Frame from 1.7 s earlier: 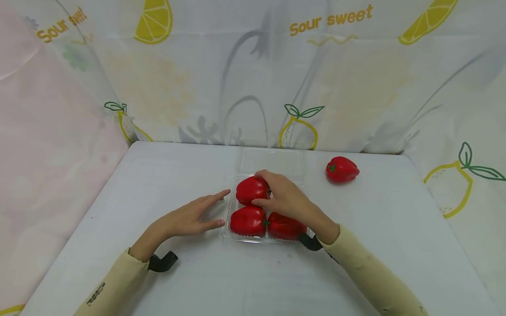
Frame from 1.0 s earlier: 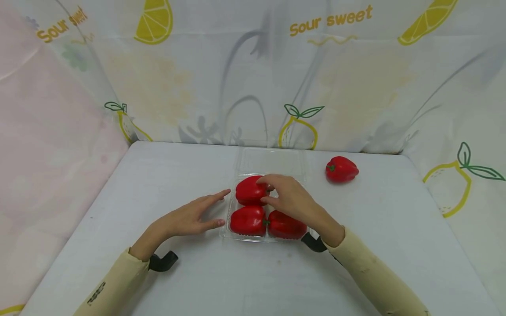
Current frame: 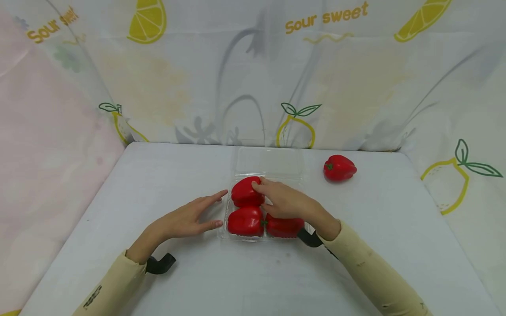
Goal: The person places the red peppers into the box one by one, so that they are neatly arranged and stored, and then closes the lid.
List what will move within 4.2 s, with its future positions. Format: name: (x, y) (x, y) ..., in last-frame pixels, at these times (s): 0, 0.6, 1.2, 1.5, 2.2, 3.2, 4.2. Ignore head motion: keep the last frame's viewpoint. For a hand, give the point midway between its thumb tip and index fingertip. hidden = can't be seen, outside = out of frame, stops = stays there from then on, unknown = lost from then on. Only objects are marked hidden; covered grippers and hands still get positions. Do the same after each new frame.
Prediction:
right hand: (251, 199) (256, 204) (255, 200) (257, 197) (284, 178) (322, 170) (337, 168)

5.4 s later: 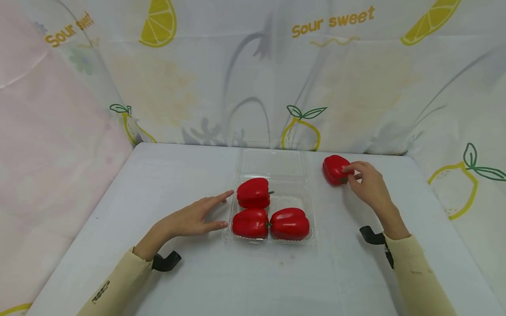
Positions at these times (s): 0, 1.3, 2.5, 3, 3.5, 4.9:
red bell pepper: (336, 170) (336, 172) (337, 174) (333, 173) (318, 176) (291, 191)
right hand: (344, 174) (337, 176) (340, 175) (338, 174) (322, 178) (292, 192)

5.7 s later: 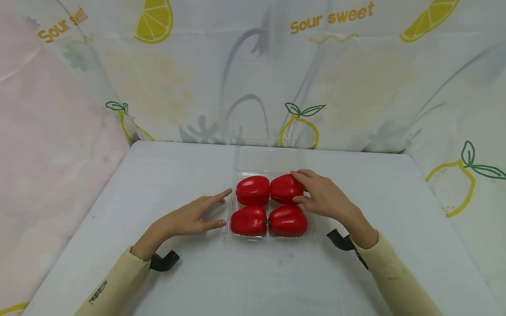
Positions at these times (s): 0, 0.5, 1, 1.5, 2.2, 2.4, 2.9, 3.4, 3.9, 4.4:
left hand: (224, 209) (225, 208) (223, 208) (220, 202) (221, 170) (224, 167) (228, 166) (229, 162) (229, 164) (227, 168)
right hand: (289, 188) (289, 189) (288, 188) (297, 182) (305, 167) (304, 167) (303, 168) (305, 164) (304, 167) (303, 169)

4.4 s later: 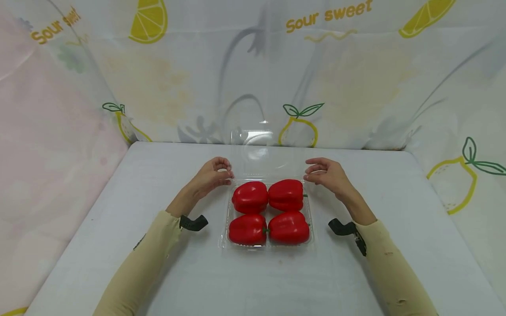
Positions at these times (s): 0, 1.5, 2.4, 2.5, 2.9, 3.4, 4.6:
left hand: (226, 168) (221, 173) (221, 192) (221, 196) (221, 210) (223, 218) (223, 216)
right hand: (302, 168) (311, 175) (311, 192) (311, 195) (312, 209) (311, 218) (307, 218)

